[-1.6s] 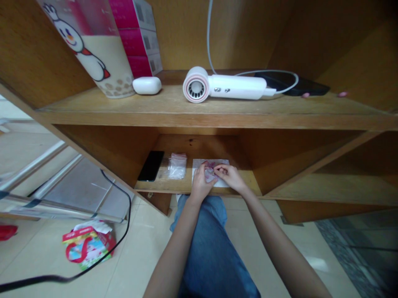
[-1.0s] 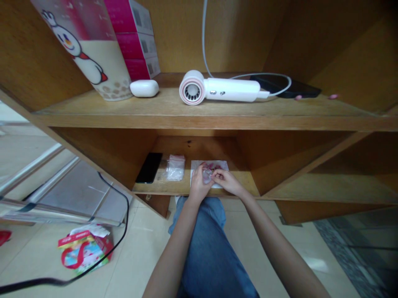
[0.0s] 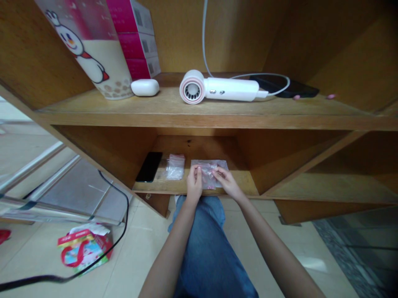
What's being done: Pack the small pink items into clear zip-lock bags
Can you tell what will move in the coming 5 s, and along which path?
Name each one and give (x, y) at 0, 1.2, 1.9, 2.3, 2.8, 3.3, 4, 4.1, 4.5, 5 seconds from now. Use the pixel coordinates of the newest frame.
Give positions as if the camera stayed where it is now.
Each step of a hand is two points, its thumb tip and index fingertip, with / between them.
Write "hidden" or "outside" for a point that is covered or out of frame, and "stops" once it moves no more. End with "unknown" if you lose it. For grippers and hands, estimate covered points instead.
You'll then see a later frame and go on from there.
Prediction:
clear zip-lock bag: (208, 177) (215, 169) (213, 171) (210, 179) (207, 179) (207, 180) (210, 183) stops
left hand: (201, 168)/(203, 170) (214, 174)/(213, 173) (214, 178)/(214, 178) (202, 168)/(205, 175) (199, 168)/(202, 175) (198, 167)/(201, 176) (205, 172)/(206, 179) (205, 172)/(206, 179) (206, 172)/(208, 177) (208, 173)/(211, 176)

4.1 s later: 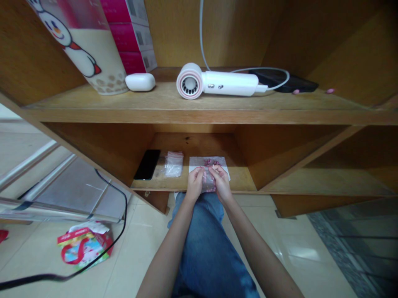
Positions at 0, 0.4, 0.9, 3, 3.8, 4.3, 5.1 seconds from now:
clear zip-lock bag: (208, 180) (208, 181) (209, 181) (196, 150) stops
clear zip-lock bag: hidden hidden hidden hidden (173, 165) (181, 168) (208, 172)
left hand: (203, 169)/(205, 176) (204, 169)/(207, 174) (206, 170)/(210, 173) (188, 163)/(189, 162) (171, 165)/(166, 160) (186, 167)/(186, 162) (217, 182)/(209, 160)
right hand: (211, 168)/(212, 172) (208, 170)/(208, 171) (208, 170)/(208, 171) (201, 148)/(202, 149) (235, 160)/(235, 159) (231, 161)/(229, 162) (213, 174)/(212, 175)

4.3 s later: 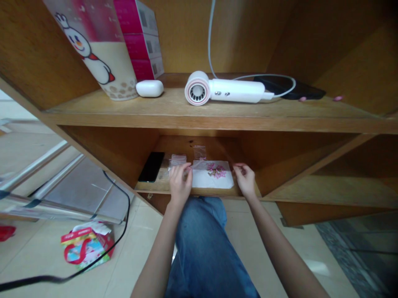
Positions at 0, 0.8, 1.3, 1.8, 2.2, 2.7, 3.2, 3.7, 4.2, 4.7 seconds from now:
clear zip-lock bag: (185, 171) (212, 176) (216, 178) stops
left hand: (190, 170)/(191, 166) (221, 186)/(214, 164) (225, 188)/(218, 166) (220, 187)/(217, 167) (221, 189)/(217, 167) (222, 189)/(217, 168) (221, 187)/(216, 167) (221, 189)/(213, 165) stops
right hand: (235, 165)/(233, 166) (217, 178)/(216, 179) (221, 178)/(221, 181) (229, 172)/(226, 172) (228, 173)/(227, 173) (228, 172)/(228, 173) (226, 172)/(225, 174) (228, 174)/(227, 174) (228, 176)/(227, 177) (220, 177)/(219, 179)

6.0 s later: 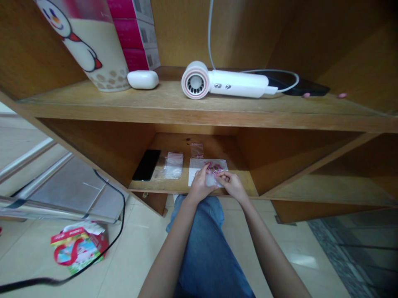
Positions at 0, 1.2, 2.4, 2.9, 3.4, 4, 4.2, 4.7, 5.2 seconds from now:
left hand: (218, 188)/(210, 164) (218, 188)/(210, 164) (217, 188)/(209, 164) (218, 187)/(210, 164) (217, 187)/(209, 164) (218, 187)/(210, 163) (218, 186)/(210, 164) (220, 181)/(205, 160) (210, 172)/(209, 173)
right hand: (217, 176)/(216, 179) (220, 175)/(219, 176) (225, 169)/(223, 169) (215, 175)/(213, 175) (217, 172)/(216, 171) (216, 173)/(216, 175) (215, 176)/(214, 178) (219, 172)/(217, 173) (223, 175)/(221, 171)

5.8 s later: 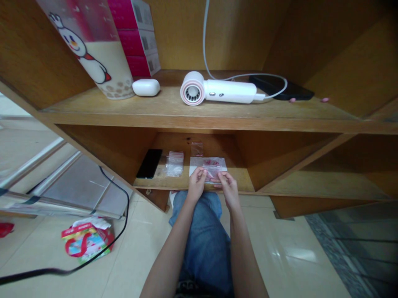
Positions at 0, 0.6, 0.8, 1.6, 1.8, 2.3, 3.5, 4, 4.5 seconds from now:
clear zip-lock bag: (212, 175) (213, 180) (212, 181) (216, 183) (216, 183) (217, 184) (204, 154) (198, 150) (196, 149)
left hand: (208, 171)/(207, 174) (208, 170)/(208, 176) (208, 170)/(208, 177) (217, 177)/(216, 181) (218, 177)/(218, 179) (219, 178)/(221, 179) (198, 167)/(196, 165) (203, 168)/(204, 168) (201, 168)/(202, 167)
right hand: (219, 173)/(217, 175) (221, 177)/(219, 177) (221, 176)/(219, 179) (220, 180)/(220, 181) (221, 179)/(221, 180) (223, 180)/(221, 180) (210, 150)/(210, 151) (201, 144)/(200, 145) (204, 145)/(205, 144)

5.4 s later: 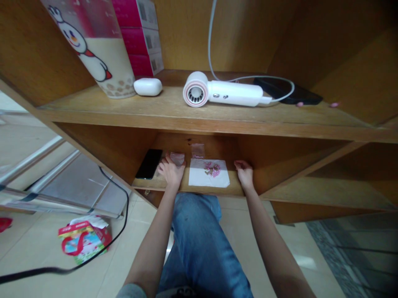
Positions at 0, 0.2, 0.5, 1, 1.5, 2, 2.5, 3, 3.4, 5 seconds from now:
clear zip-lock bag: (177, 161) (177, 160) (177, 161) (213, 169) (210, 173) (206, 173) (203, 172) stops
left hand: (184, 163)/(166, 153) (184, 163)/(167, 153) (182, 161)/(163, 152) (214, 170)/(207, 152) (213, 175)/(208, 159) (211, 179)/(203, 162) (207, 178)/(199, 162) stops
right hand: (236, 162)/(235, 163) (236, 163)/(235, 163) (236, 163)/(234, 163) (221, 165)/(219, 166) (212, 170)/(212, 173) (211, 172)/(210, 174) (214, 165)/(212, 164) (207, 163)/(206, 163) (209, 166)/(208, 166) unknown

